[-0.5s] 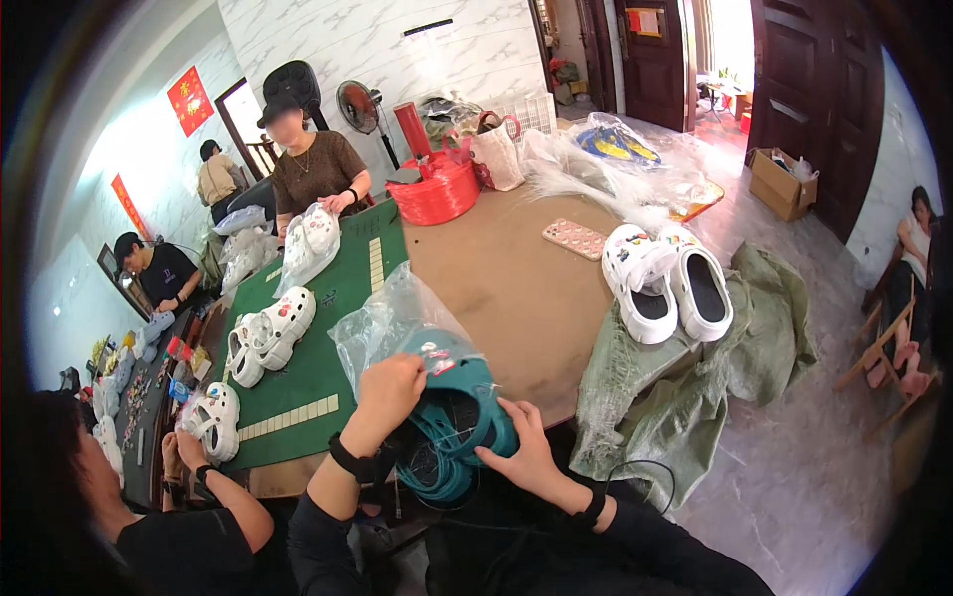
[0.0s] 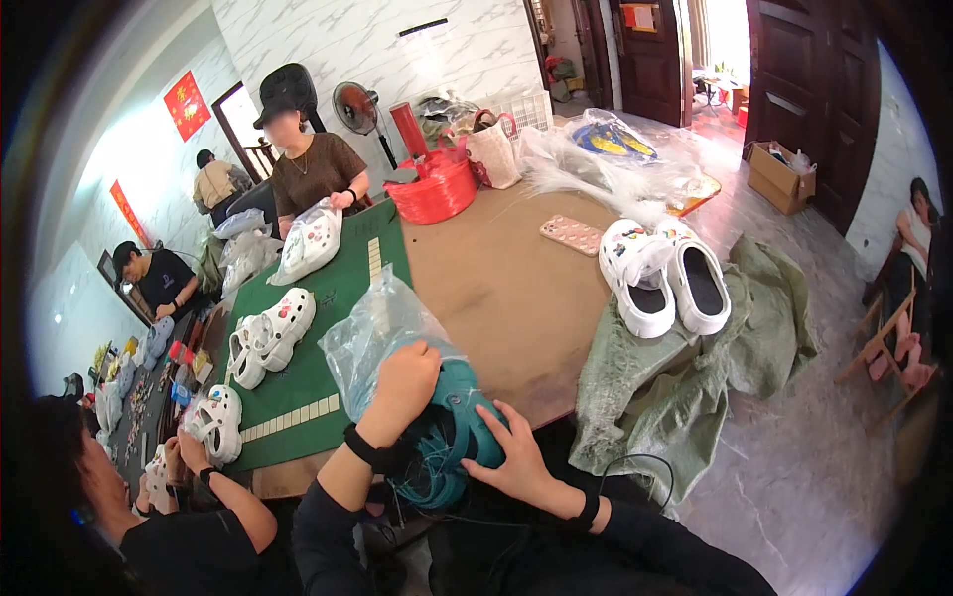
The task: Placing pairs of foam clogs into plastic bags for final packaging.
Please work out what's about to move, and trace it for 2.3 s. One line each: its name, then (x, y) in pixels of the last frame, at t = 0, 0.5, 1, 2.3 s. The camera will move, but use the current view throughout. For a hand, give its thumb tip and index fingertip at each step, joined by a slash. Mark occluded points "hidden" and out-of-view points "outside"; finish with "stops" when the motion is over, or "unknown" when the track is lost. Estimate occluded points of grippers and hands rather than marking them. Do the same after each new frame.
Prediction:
pair of teal foam clogs: (444, 426) (433, 435) (423, 396) (459, 386)
clear plastic bag: (380, 335) (378, 339) (420, 327) (414, 332)
left hand: (437, 364)/(433, 363) (442, 376)/(444, 374) (459, 414)/(464, 408) (401, 420)/(402, 418)
right hand: (466, 464)/(480, 407) (460, 487)/(464, 416) (456, 469)/(481, 411) (462, 469)/(457, 426)

